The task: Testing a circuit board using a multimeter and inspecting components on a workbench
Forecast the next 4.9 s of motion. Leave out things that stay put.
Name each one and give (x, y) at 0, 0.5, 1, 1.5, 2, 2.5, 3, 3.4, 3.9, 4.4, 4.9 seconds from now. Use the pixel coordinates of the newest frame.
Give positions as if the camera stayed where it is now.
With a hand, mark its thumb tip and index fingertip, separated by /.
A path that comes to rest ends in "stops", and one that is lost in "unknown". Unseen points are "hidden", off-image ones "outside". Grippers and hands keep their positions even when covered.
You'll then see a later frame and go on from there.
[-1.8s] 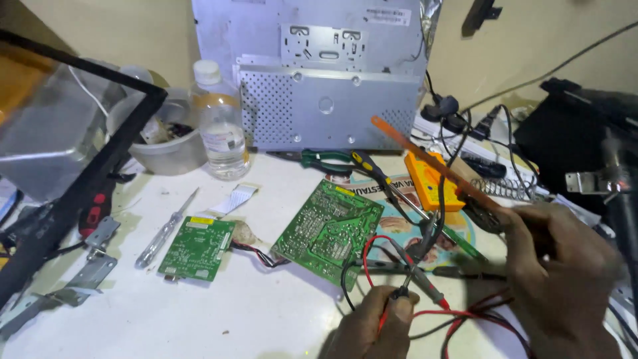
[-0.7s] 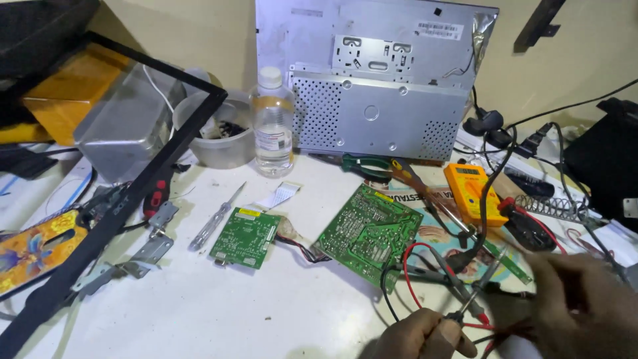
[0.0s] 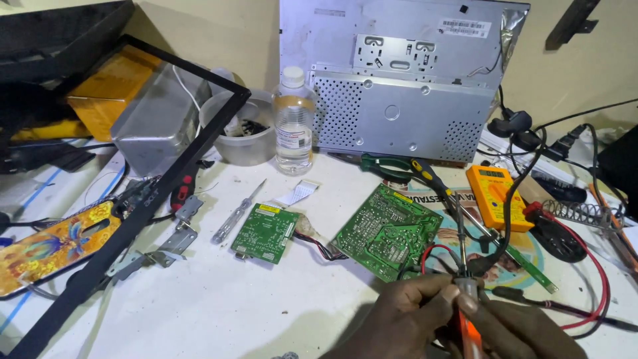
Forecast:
soldering iron with glowing clear handle: (467, 314) (601, 274) (600, 223) (564, 235) (600, 224) (591, 226) (560, 218) (532, 214) (606, 219) (574, 214) (552, 210)
large green circuit board: (387, 232) (387, 232) (405, 232) (405, 237) (402, 237) (396, 237) (375, 229) (447, 309) (412, 285) (406, 278) (411, 277)
small green circuit board with ribbon cable: (265, 233) (265, 233) (265, 233) (265, 233) (265, 233) (265, 233) (265, 233) (314, 236) (272, 233) stops
black power cord with connector: (482, 264) (482, 264) (482, 264) (482, 264) (482, 264) (482, 264) (482, 264) (491, 266) (561, 232) hidden hidden
left hand: (460, 288)/(480, 297) (440, 289)/(450, 254) (433, 277)/(379, 190) (411, 286)/(376, 192) (397, 237)/(360, 181) (397, 294)/(359, 189) (369, 288)/(344, 186) (439, 358)/(417, 255) (399, 339)/(387, 231) (389, 334)/(383, 225) (354, 286)/(388, 229)
right hand: (473, 349)/(466, 294) (550, 293)/(561, 263) (579, 196)/(550, 202) (542, 214)/(523, 198) (574, 207)/(562, 188) (564, 209)/(552, 188) (526, 231)/(526, 198) (505, 245)/(503, 208) (569, 217)/(571, 200) (534, 227)/(543, 208) (507, 221)/(526, 197)

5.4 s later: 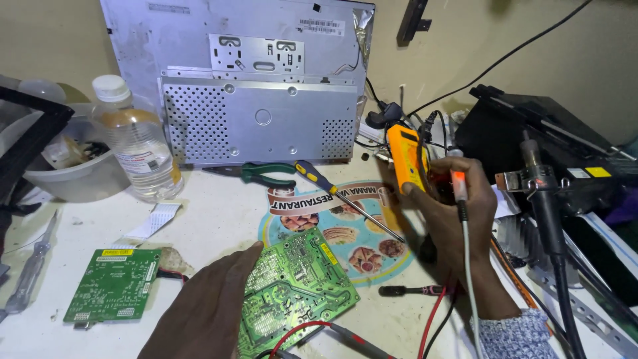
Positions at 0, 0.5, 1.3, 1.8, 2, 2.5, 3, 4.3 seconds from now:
soldering iron with glowing clear handle: (458, 179) (408, 201) (386, 238) (399, 239) (389, 271) (405, 273) (386, 253) (363, 270)
large green circuit board: (292, 290) (290, 290) (284, 281) (285, 275) (281, 278) (272, 271) (237, 221) (232, 227)
small green circuit board with ribbon cable: (113, 285) (113, 285) (113, 285) (113, 285) (113, 285) (98, 287) (65, 285) (53, 297)
yellow multimeter: (407, 160) (377, 191) stops
left hand: (284, 340)/(256, 250) outside/(255, 247) (292, 334)/(239, 233) (259, 319)/(244, 236) (262, 348)/(241, 237) (264, 344)/(233, 221) (234, 286)/(186, 194) (247, 281)/(187, 201)
right hand: (407, 188)/(434, 165) (379, 218)/(391, 195) (357, 231)/(347, 206) (355, 260)/(363, 226) (349, 314)/(357, 252) (383, 286)/(365, 253) (383, 250)/(375, 233) (340, 284)/(336, 249)

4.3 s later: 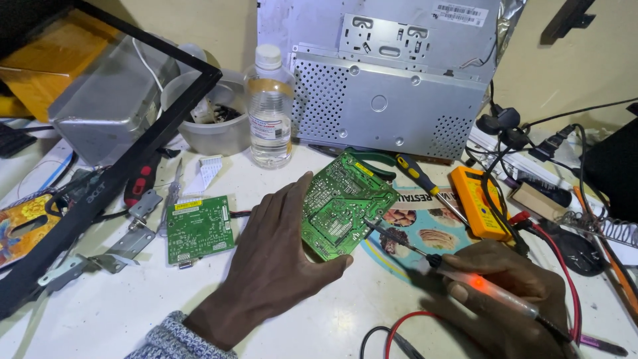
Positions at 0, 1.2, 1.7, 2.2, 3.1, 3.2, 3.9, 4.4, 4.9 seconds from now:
soldering iron with glowing clear handle: (478, 283) (467, 301) (466, 309) (469, 303) (462, 313) (460, 315) (490, 273) (493, 264) (493, 261)
left hand: (350, 261)/(307, 173) (348, 263)/(311, 173) (351, 265)/(305, 177) (350, 268)/(310, 179) (355, 272)/(312, 186) stops
right hand: (447, 291)/(449, 253) (440, 311)/(440, 274) (462, 312)/(445, 284) (427, 317)/(432, 285) (436, 305)/(432, 290) (434, 305)/(432, 290) (442, 289)/(468, 263) (478, 253)/(484, 257) (478, 249)/(485, 256)

